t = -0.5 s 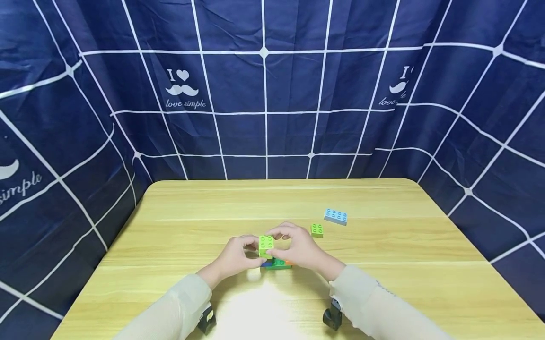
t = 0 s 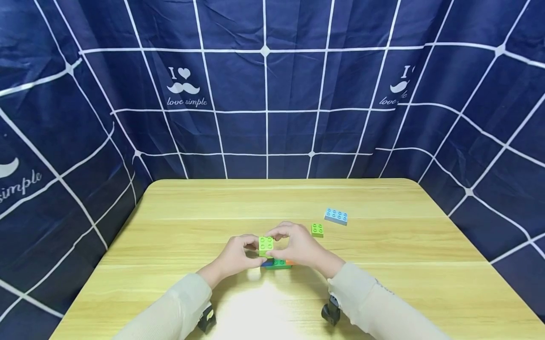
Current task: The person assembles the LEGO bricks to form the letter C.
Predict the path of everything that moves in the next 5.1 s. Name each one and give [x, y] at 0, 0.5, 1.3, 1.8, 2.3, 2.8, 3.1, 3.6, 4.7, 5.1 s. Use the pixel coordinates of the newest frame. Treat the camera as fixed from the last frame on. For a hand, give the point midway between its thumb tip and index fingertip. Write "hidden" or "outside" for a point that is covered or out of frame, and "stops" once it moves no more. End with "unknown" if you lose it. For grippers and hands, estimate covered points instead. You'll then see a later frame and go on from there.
light blue long brick: [336, 216] [336, 216] [336, 216] [336, 216] [336, 216] [334, 213] [335, 214] [332, 210] [278, 227] [274, 231]
right hand: [273, 248] [272, 247] [275, 244] [318, 218] [344, 213] [347, 217] [347, 219] [344, 216] [291, 236] [288, 239]

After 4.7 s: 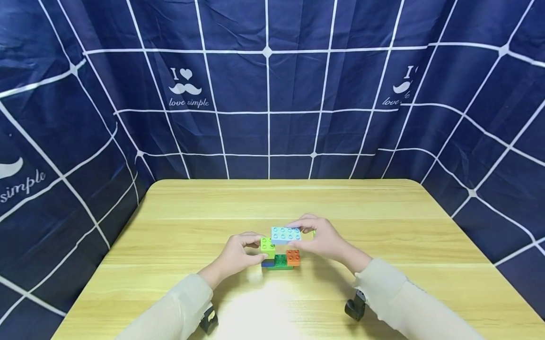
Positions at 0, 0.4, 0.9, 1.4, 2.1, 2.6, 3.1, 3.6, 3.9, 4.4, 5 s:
light blue long brick: [286, 234] [283, 238] [282, 239] [283, 242] [283, 243] [284, 242] [284, 242] [284, 241] [284, 242] [288, 246] [290, 246]
lime green square brick: [311, 234] [311, 234] [311, 234] [311, 234] [311, 234] [311, 234] [311, 234] [311, 234] [320, 231] [316, 239] [310, 252]
left hand: [275, 252] [275, 252] [275, 252] [276, 253] [282, 244] stops
right hand: [295, 238] [291, 241] [291, 243] [292, 244] [292, 245] [293, 242] [321, 220] [329, 229] [329, 233] [322, 239] [311, 250]

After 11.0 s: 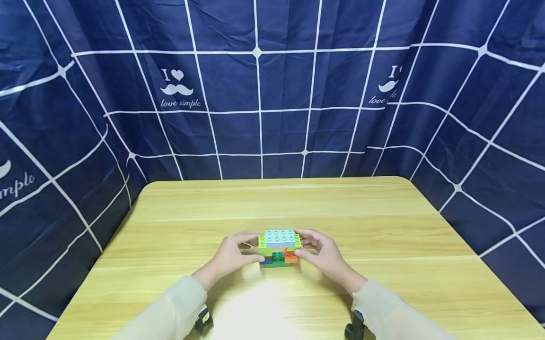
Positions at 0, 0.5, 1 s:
light blue long brick: [280, 237] [277, 232] [277, 225]
lime green square brick: [297, 242] [293, 239] [289, 232]

